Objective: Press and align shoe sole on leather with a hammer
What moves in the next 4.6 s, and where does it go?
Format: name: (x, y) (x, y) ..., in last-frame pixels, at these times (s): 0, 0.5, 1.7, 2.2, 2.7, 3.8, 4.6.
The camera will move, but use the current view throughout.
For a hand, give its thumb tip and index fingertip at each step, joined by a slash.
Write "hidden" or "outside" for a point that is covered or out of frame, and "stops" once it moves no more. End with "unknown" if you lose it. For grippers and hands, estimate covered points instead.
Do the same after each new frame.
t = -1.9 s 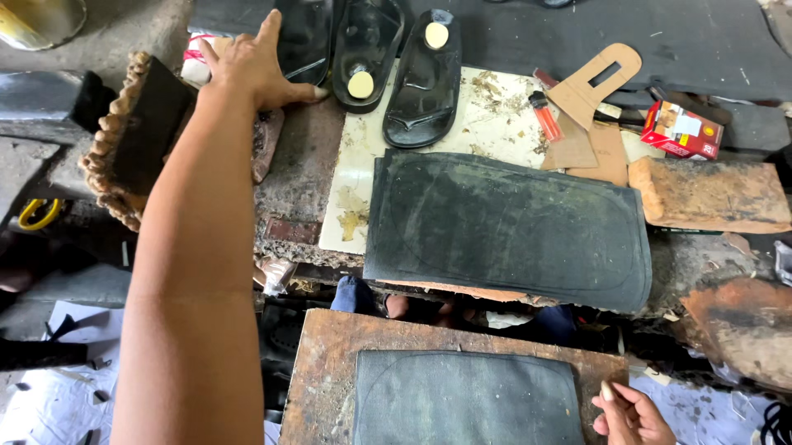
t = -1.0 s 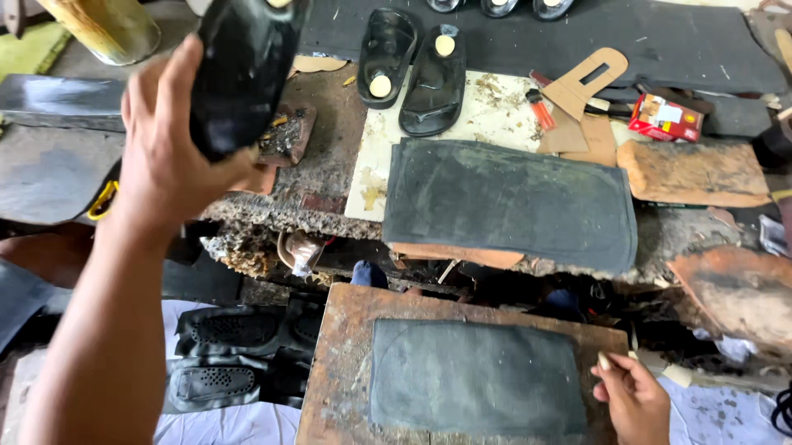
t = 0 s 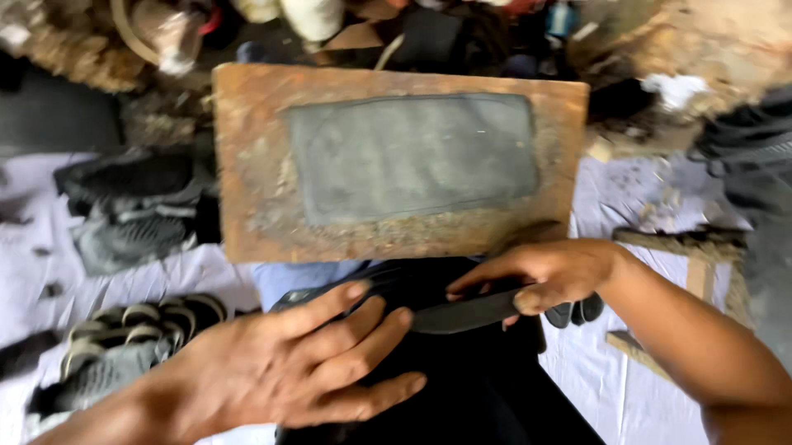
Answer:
black perforated shoe sole: (452, 316) (464, 290) (666, 143) (648, 151) (626, 154) (568, 117) (370, 164)
left hand: (299, 322)/(417, 381) (292, 225)/(344, 275) (477, 204)/(501, 170) (463, 213)/(499, 194) (488, 235)/(505, 194) (284, 207)/(199, 151) (247, 210)/(178, 180)
right hand: (519, 301)/(449, 290) (574, 325)/(484, 287) (652, 210)/(607, 172) (631, 215)/(597, 178) (614, 211)/(585, 179) (557, 200)/(578, 126) (409, 195)/(401, 124)

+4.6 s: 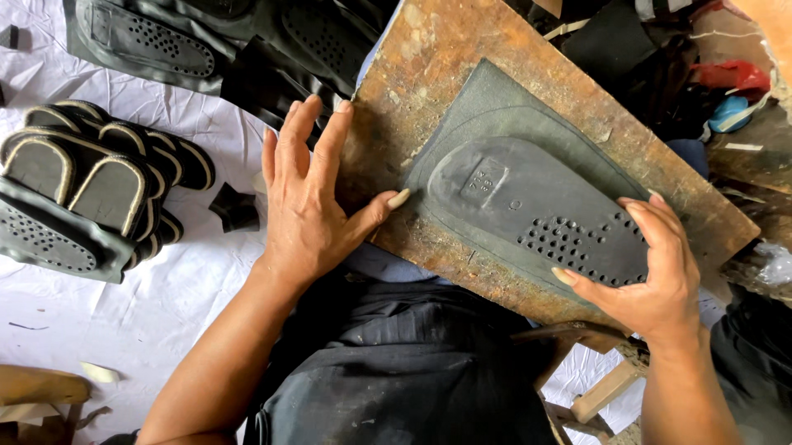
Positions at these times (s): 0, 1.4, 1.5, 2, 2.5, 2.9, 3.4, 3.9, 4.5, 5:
black perforated shoe sole: (544, 210) (546, 207) (547, 208) (588, 230) (650, 246) (647, 249) (648, 245) (630, 238) (655, 229) (617, 230)
black and grey leather sheet: (532, 185) (532, 185) (532, 185) (532, 185) (532, 185) (532, 185) (532, 185) (532, 185) (532, 185) (540, 199)
left hand: (402, 194)/(344, 108) (402, 196)/(349, 104) (406, 193)/(356, 104) (534, 272)/(651, 197) (611, 267)/(681, 215) (612, 275)/(677, 220) (615, 278)/(665, 212) (596, 265)/(662, 214) (607, 279)/(695, 179) (500, 171)/(510, 54)
right hand: (560, 268)/(633, 211) (562, 268)/(632, 211) (564, 263)/(636, 206) (583, 271)/(654, 205) (677, 298)/(758, 254) (649, 291)/(688, 261) (647, 286)/(683, 259) (642, 288)/(683, 259) (657, 292)/(701, 258) (586, 275)/(633, 236)

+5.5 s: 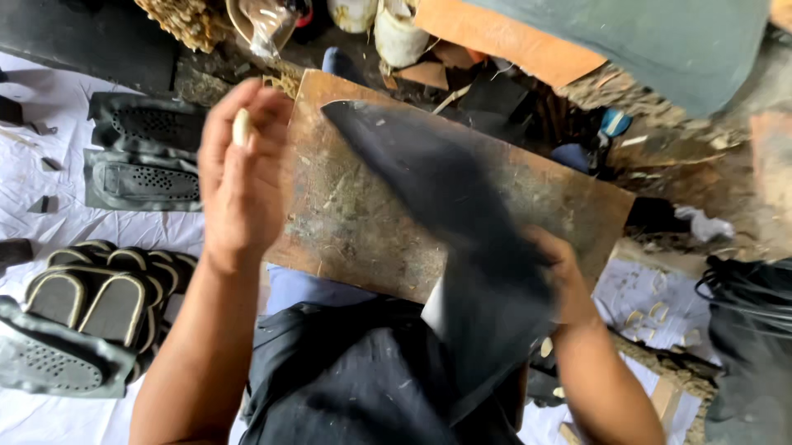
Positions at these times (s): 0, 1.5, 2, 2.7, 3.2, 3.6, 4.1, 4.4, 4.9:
black and grey leather sheet: (460, 235) (392, 229) (392, 221) (431, 236) (430, 231) (424, 231) stops
left hand: (246, 140)/(254, 88) (282, 234)/(224, 181) (282, 235)/(224, 182) (386, 214)/(345, 158) (395, 244)/(387, 173) (378, 222)/(363, 171) (367, 225)/(340, 174) (371, 225)/(362, 169) (350, 230)/(338, 178)
right hand: (538, 270)/(505, 236) (335, 215)/(316, 164) (333, 283)/(309, 237) (569, 241)/(553, 221) (569, 237)/(551, 222) (546, 233)/(541, 221) (541, 233)/(538, 220) (539, 234)/(537, 222) (533, 237)/(535, 224)

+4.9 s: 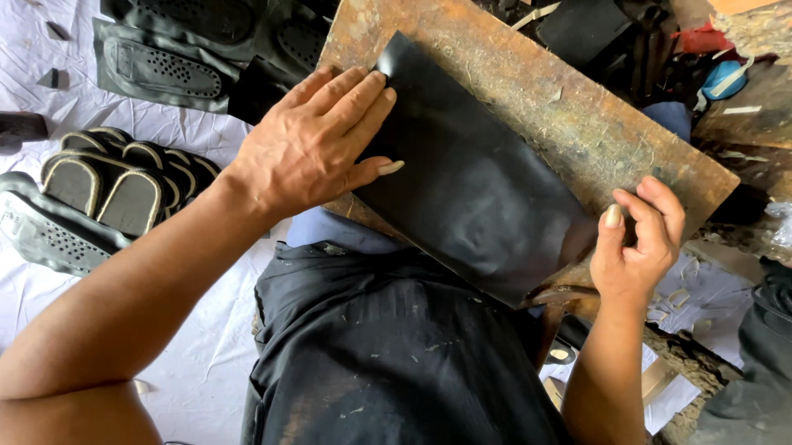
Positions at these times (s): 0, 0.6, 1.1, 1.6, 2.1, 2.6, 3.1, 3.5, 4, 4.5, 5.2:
black and grey leather sheet: (470, 173) (467, 179) (465, 179) (455, 178) (447, 177) (453, 177) (464, 176) (470, 175) (454, 164) (424, 161) (382, 160)
left hand: (396, 167)/(392, 95) (375, 200)/(373, 148) (361, 244)/(399, 184) (367, 248)/(400, 182) (422, 196)/(394, 114) (386, 237)/(394, 171) (429, 179)/(415, 103) (424, 182)/(441, 100) (408, 147)/(405, 74) (342, 122)/(299, 37) (327, 122)/(294, 44)
right hand: (616, 210)/(620, 194) (615, 211)/(619, 195) (612, 210)/(617, 196) (604, 211)/(614, 199) (600, 209)/(613, 197) (598, 208)/(613, 197) (602, 207)/(619, 195) (602, 205)/(617, 195) (597, 203)/(615, 193) (423, 176)/(436, 122) (364, 128)/(393, 106)

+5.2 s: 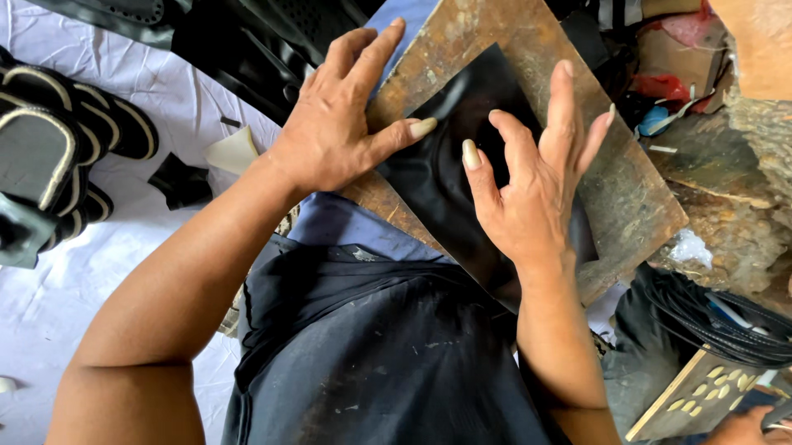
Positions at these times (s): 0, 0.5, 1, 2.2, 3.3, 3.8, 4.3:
black and grey leather sheet: (476, 179) (498, 192) (548, 223) (550, 199) (519, 165) (511, 157) (521, 154)
left hand: (421, 127)/(395, 25) (423, 134)/(402, 31) (584, 196)/(634, 157) (496, 223)/(482, 234) (496, 256)/(499, 238) (486, 240)/(482, 243) (520, 245)/(506, 240)
right hand: (469, 144)/(489, 121) (413, 175)/(450, 137) (712, 278)/(701, 262) (640, 283)/(626, 277) (522, 285)/(533, 244) (533, 265)/(546, 226) (560, 234)/(578, 186)

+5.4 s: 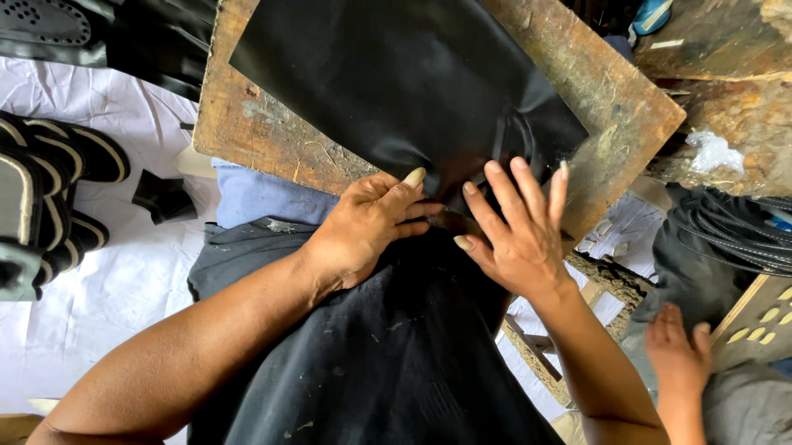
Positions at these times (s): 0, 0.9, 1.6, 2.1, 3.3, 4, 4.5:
black and grey leather sheet: (408, 93) (419, 130) (377, 106) (380, 128) (417, 222) (574, 197) (522, 220)
left hand: (417, 173)/(433, 191) (285, 131)/(284, 123) (257, 82)/(295, 58) (264, 110)/(281, 94) (407, 279)/(454, 116) (333, 202)/(373, 75) (500, 298)/(579, 164)
right hand: (456, 236)/(464, 186) (466, 235)/(479, 197) (329, 146)/(333, 149) (341, 135)/(341, 135) (415, 221)/(441, 189) (764, 256)/(724, 217) (542, 251)/(559, 211)

